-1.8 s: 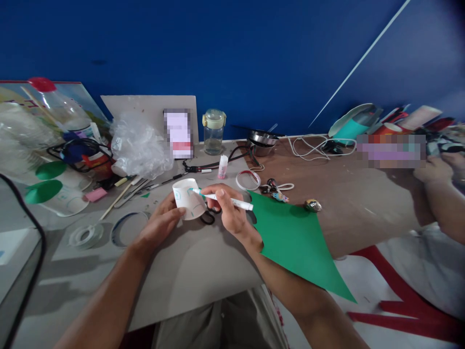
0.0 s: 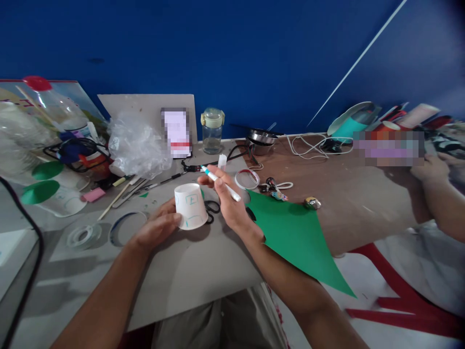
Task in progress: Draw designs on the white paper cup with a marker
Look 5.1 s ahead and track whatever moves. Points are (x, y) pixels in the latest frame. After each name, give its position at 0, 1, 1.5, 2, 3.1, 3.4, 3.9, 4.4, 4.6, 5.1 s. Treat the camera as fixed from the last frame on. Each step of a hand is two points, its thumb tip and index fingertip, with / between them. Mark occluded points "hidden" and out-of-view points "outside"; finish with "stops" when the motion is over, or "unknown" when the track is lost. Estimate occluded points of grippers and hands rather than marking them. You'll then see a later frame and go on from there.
white paper cup: (191, 207) (178, 192) (177, 191) (177, 190) (184, 199) (183, 199) (182, 200) (180, 199) (180, 198) (183, 201)
white and teal marker: (221, 184) (221, 198) (202, 213) (201, 212) (220, 198) (220, 200) (221, 194) (217, 200) (224, 195) (221, 195)
left hand: (183, 213)/(196, 200) (184, 199)/(174, 185) unknown
right hand: (216, 178)/(207, 169) (215, 192)/(200, 191) (187, 217)/(176, 212) (187, 215)/(176, 211) (216, 190)/(203, 193) (215, 191)/(205, 198) (217, 185)/(207, 193) (211, 192)/(202, 199) (219, 186)/(208, 196) (218, 186)/(207, 193)

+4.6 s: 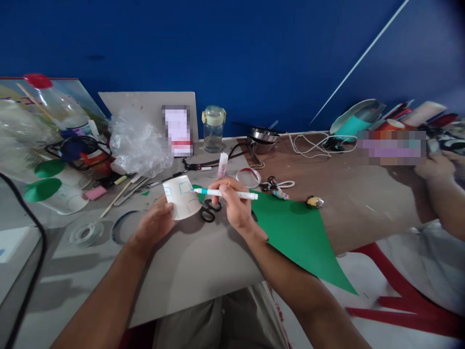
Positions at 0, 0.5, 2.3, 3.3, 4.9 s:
white paper cup: (181, 197) (184, 200) (188, 200) (186, 195) (173, 191)
white and teal marker: (225, 193) (222, 193) (227, 190) (218, 185) (214, 181)
left hand: (175, 202)/(186, 191) (176, 205)/(186, 195) (186, 206)/(192, 192) (192, 205)/(187, 187) (183, 197)/(171, 186)
right hand: (220, 184)/(209, 194) (218, 184)/(207, 191) (230, 178)/(205, 185) (204, 190)/(203, 174) (206, 187)/(200, 182)

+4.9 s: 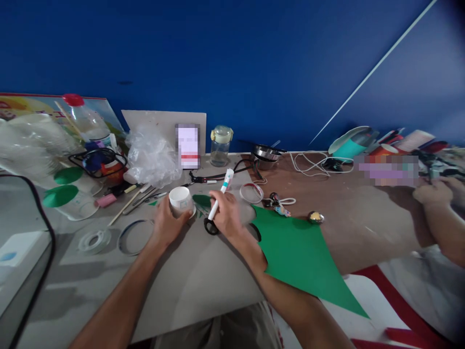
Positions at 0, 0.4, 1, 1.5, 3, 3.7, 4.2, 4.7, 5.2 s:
white paper cup: (181, 202) (180, 201) (169, 202) stops
white and teal marker: (221, 195) (235, 195) (233, 199) (226, 202) (197, 194) (196, 194) (197, 197) (204, 200) (213, 210)
green paper circle: (202, 201) (202, 201) (202, 201) (195, 211) (188, 210) (186, 211) (191, 212) (197, 214) (203, 219)
white marker cap: (212, 181) (212, 181) (212, 181) (212, 181) (212, 181) (207, 186) (219, 187) (230, 185) (232, 187)
left hand: (190, 208)/(179, 197) (188, 210)/(177, 193) (189, 215)/(186, 206) (200, 213)/(196, 216) (197, 212)/(196, 215) (196, 212)/(196, 214) (198, 213)/(197, 216) (201, 218)/(200, 222) (206, 225)/(204, 229)
right hand: (212, 200)/(207, 195) (224, 194)/(224, 188) (222, 199)/(223, 191) (215, 204)/(213, 192) (213, 197)/(209, 185) (213, 190)/(207, 187) (218, 188)/(219, 186) (229, 181)/(228, 179) (231, 181)/(229, 177)

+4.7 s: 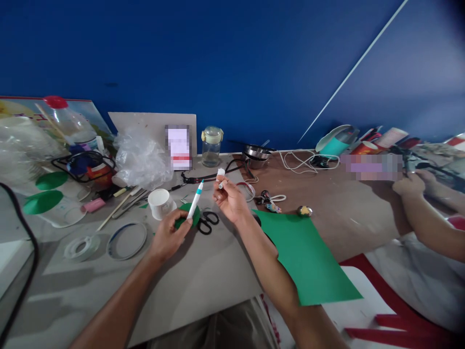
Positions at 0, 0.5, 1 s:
white and teal marker: (195, 201) (205, 210) (205, 209)

